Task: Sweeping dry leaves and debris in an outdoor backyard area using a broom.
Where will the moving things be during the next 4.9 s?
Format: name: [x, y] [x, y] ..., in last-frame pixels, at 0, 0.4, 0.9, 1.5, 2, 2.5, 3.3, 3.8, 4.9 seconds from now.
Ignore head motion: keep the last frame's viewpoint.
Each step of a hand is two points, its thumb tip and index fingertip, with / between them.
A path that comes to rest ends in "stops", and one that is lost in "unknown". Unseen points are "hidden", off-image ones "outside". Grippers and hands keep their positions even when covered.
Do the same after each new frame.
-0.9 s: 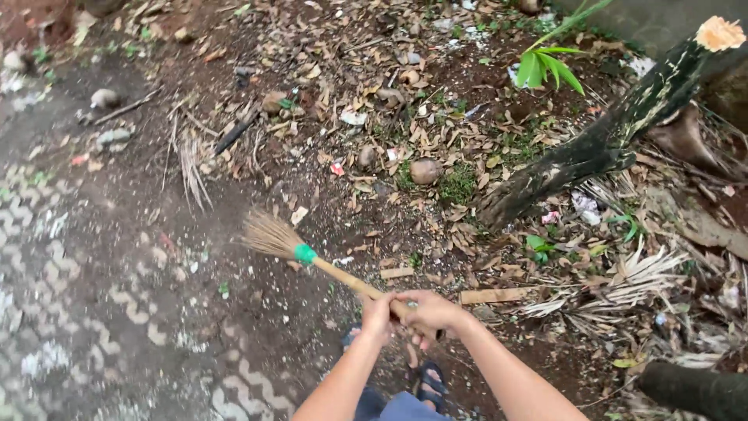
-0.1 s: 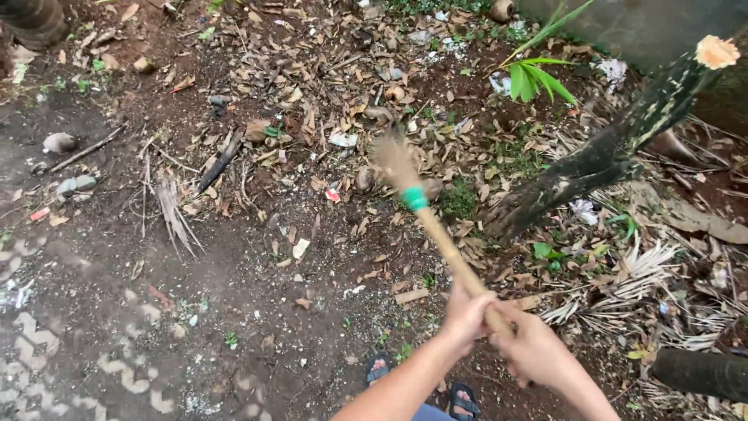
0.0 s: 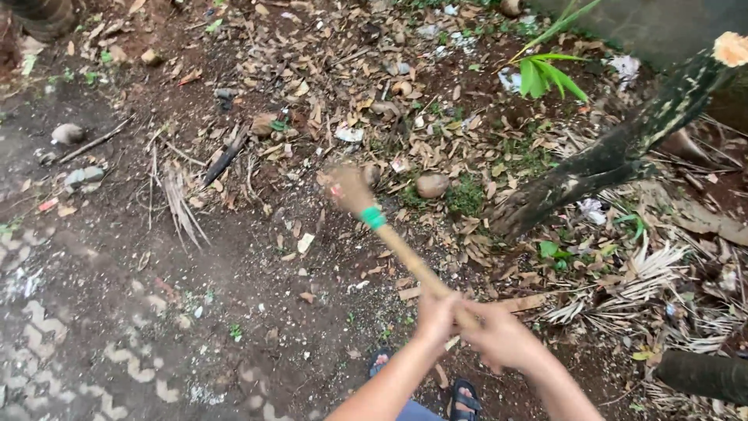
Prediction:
stick broom with bamboo handle and green band: [397, 244] [391, 240] [420, 237] [429, 235] [504, 168] [428, 233] [429, 227] [391, 249] [450, 164]
left hand: [459, 296]/[443, 278] [428, 277]/[425, 275] [449, 279]/[429, 237] [478, 256]/[469, 251] [571, 209]/[560, 198] [466, 257]/[462, 255] [481, 241]/[481, 244] [431, 274]/[426, 257] [482, 203]/[478, 187]
right hand: [456, 321]/[451, 313] [418, 307]/[415, 297] [512, 306]/[494, 272] [485, 264]/[486, 267] [598, 236]/[586, 209] [489, 257]/[484, 257] [520, 247]/[505, 244] [437, 265]/[432, 268] [482, 195]/[482, 211]

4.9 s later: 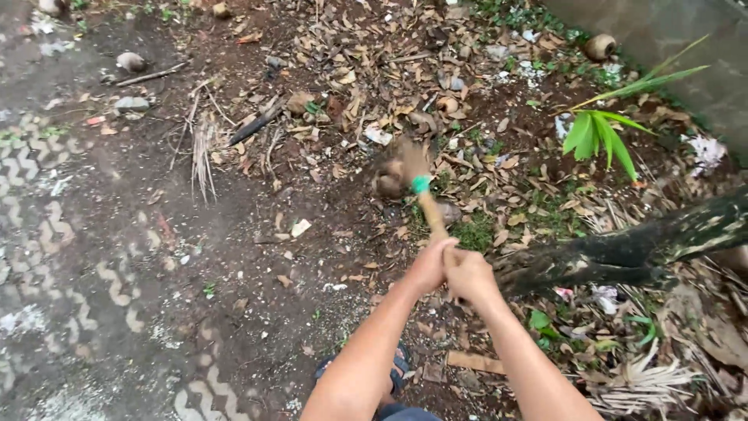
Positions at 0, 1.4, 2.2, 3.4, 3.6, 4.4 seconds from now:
stick broom with bamboo handle and green band: [430, 210] [478, 214] [102, 222] [172, 153] [129, 178] [234, 150]
left hand: [453, 261]/[455, 243] [518, 260]/[513, 239] [143, 257]/[144, 258] [216, 244]/[216, 235] [180, 218]/[175, 218] [257, 227]/[233, 201]
right hand: [446, 256]/[444, 271] [529, 318]/[542, 285] [116, 250]/[128, 265] [188, 208]/[195, 205] [168, 219]/[169, 218] [246, 213]/[250, 204]

